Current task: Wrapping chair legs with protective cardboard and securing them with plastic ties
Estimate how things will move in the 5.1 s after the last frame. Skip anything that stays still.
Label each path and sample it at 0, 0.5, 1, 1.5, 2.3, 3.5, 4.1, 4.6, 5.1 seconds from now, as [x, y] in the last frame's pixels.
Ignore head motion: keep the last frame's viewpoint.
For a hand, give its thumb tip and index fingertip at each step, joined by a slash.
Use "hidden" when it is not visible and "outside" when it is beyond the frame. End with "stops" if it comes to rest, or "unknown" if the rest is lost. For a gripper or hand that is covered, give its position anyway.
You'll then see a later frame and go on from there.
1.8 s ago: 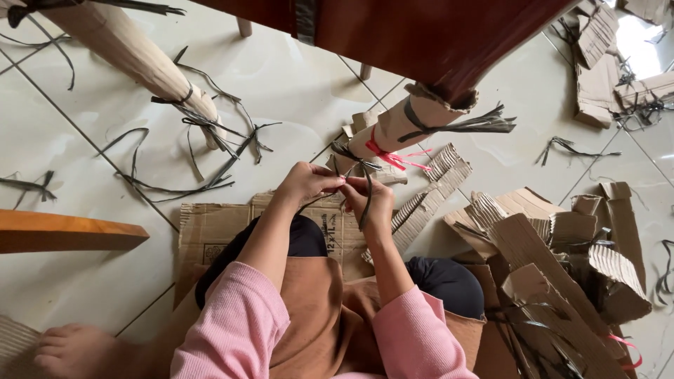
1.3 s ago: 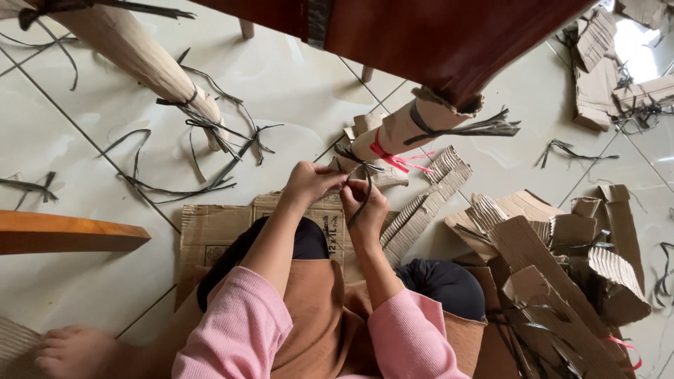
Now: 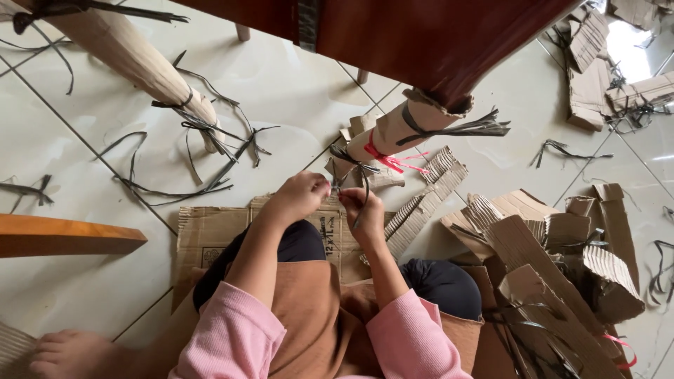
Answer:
left hand: [329, 186]/[328, 199] [289, 146]/[297, 154] [346, 177]/[341, 177] [350, 179]/[346, 176] [349, 181]/[347, 174] [349, 177]/[346, 182] [345, 184]/[339, 187] [339, 177]/[345, 179] [340, 174]/[334, 171]
right hand: [339, 195]/[340, 190] [375, 179]/[367, 173] [377, 177]/[373, 172] [346, 212]/[344, 206] [343, 186]/[344, 181] [342, 175]/[346, 174] [345, 178]/[348, 175] [347, 181]/[353, 173] [360, 178]/[357, 175]

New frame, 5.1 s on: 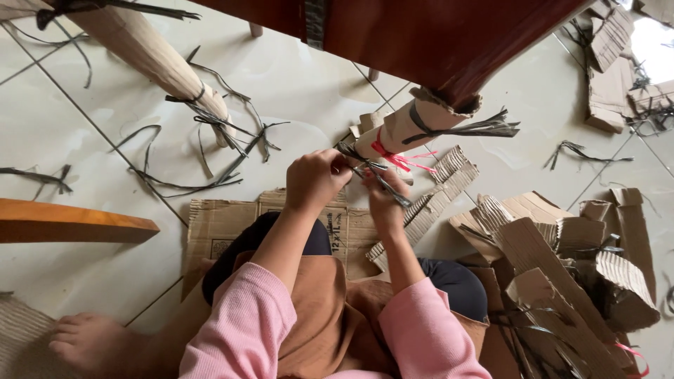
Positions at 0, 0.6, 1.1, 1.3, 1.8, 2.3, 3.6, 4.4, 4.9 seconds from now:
wooden chair: [398, 38] [398, 38] [398, 38] [398, 38] [398, 38] [398, 38] outside outside outside
left hand: [347, 166]/[342, 163] [343, 163]/[340, 163] [328, 206]/[327, 200] [345, 226]/[341, 222] [378, 232]/[382, 227] [331, 217]/[344, 219] [333, 61]/outside [154, 168]/outside [282, 227]/[323, 230]
right hand: [367, 172]/[365, 168] [385, 188]/[378, 191] [379, 234]/[381, 230] [379, 253]/[380, 248] [368, 249]/[370, 244] [415, 209]/[415, 211] [389, 129]/[377, 136] [264, 188]/[289, 226] [435, 83]/[468, 55]

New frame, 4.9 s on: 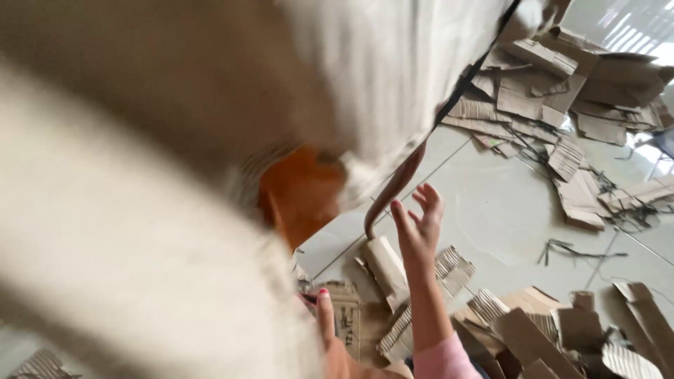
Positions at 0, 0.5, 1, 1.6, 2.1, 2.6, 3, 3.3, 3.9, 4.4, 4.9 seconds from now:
wooden chair: [305, 147] [317, 159] [340, 145] [335, 162] stops
corrugated cardboard strip: outside outside outside outside outside outside outside outside outside outside [422, 280]
black plastic tie: hidden hidden hidden hidden hidden outside outside outside outside [435, 349] [405, 334]
left hand: [301, 292]/[325, 290] [294, 270]/[265, 255] [271, 241]/[250, 223] [349, 290]/[299, 263] [392, 377]/[403, 358] outside outside outside outside outside [401, 277]/[392, 268]
right hand: [394, 202]/[416, 185] [404, 194]/[407, 195] [405, 223]/[408, 238] [394, 326]/[397, 319] outside/[453, 378] outside outside outside outside outside/[424, 378] [431, 294]/[431, 287]

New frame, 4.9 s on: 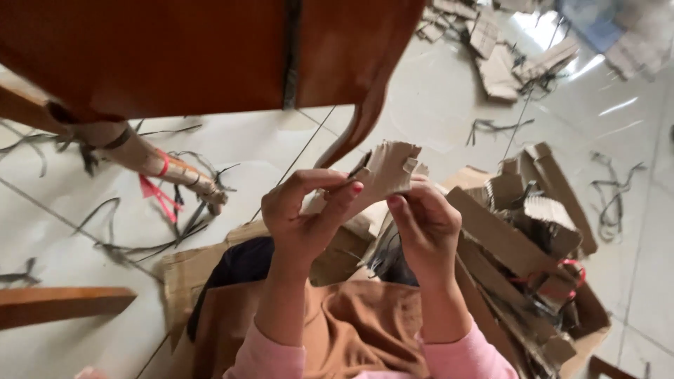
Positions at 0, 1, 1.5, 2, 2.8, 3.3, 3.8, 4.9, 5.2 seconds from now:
corrugated cardboard strip: [377, 184] [344, 212] [355, 177] [370, 147] [355, 143] [356, 139] [358, 141] [367, 128] [365, 127]
black plastic tie: [374, 247] [381, 235] [356, 234] [342, 205] [339, 205] [319, 129] [305, 126] [311, 176] [320, 173]
left hand: [357, 185]/[345, 177] [327, 179]/[328, 174] [325, 149]/[328, 143] [342, 122]/[342, 118] [352, 99]/[365, 112] [354, 118]/[352, 117] [348, 109]/[338, 124] [354, 129]/[349, 126] [350, 139]/[354, 132]
right hand: [390, 197]/[389, 189] [434, 194]/[424, 181] [420, 212]/[409, 184] [430, 173]/[424, 173] [354, 134]/[375, 93] [348, 120]/[366, 98] [358, 129]/[393, 103] [377, 127]/[387, 125] [371, 133]/[372, 131]

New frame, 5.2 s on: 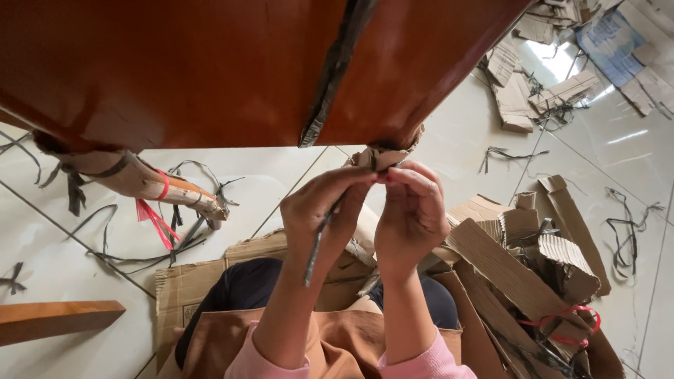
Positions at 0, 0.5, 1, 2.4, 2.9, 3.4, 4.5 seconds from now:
black plastic tie: [332, 211] [386, 208] [419, 192] [399, 181] [402, 177] [397, 184] [386, 172]
left hand: [368, 178]/[374, 173] [393, 189]/[410, 179] [402, 185]/[414, 169] [394, 185]/[399, 196] [388, 176]/[389, 190] [389, 181]/[382, 187] [351, 172]/[335, 177]
right hand: [391, 169]/[392, 169] [408, 198]/[415, 200] [408, 228]/[426, 232] [419, 180]/[409, 167] [393, 185]/[407, 160] [411, 187]/[411, 185] [434, 174]/[411, 171]

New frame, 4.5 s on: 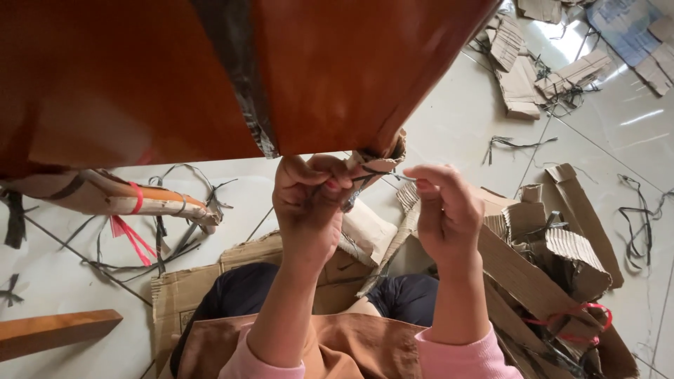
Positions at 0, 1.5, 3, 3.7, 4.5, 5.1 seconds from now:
black plastic tie: [374, 175] [354, 179] [355, 170] [367, 184] [382, 177] [362, 186]
left hand: [336, 176]/[319, 183] [328, 189]/[349, 192] [335, 165]/[328, 172] [365, 190]/[383, 198] [377, 173]/[378, 169] [362, 175]/[378, 169]
right hand: [426, 176]/[402, 173] [372, 168]/[368, 176] [395, 157]/[399, 175] [396, 167]/[400, 179] [372, 228]/[376, 235] [381, 182]/[380, 185]

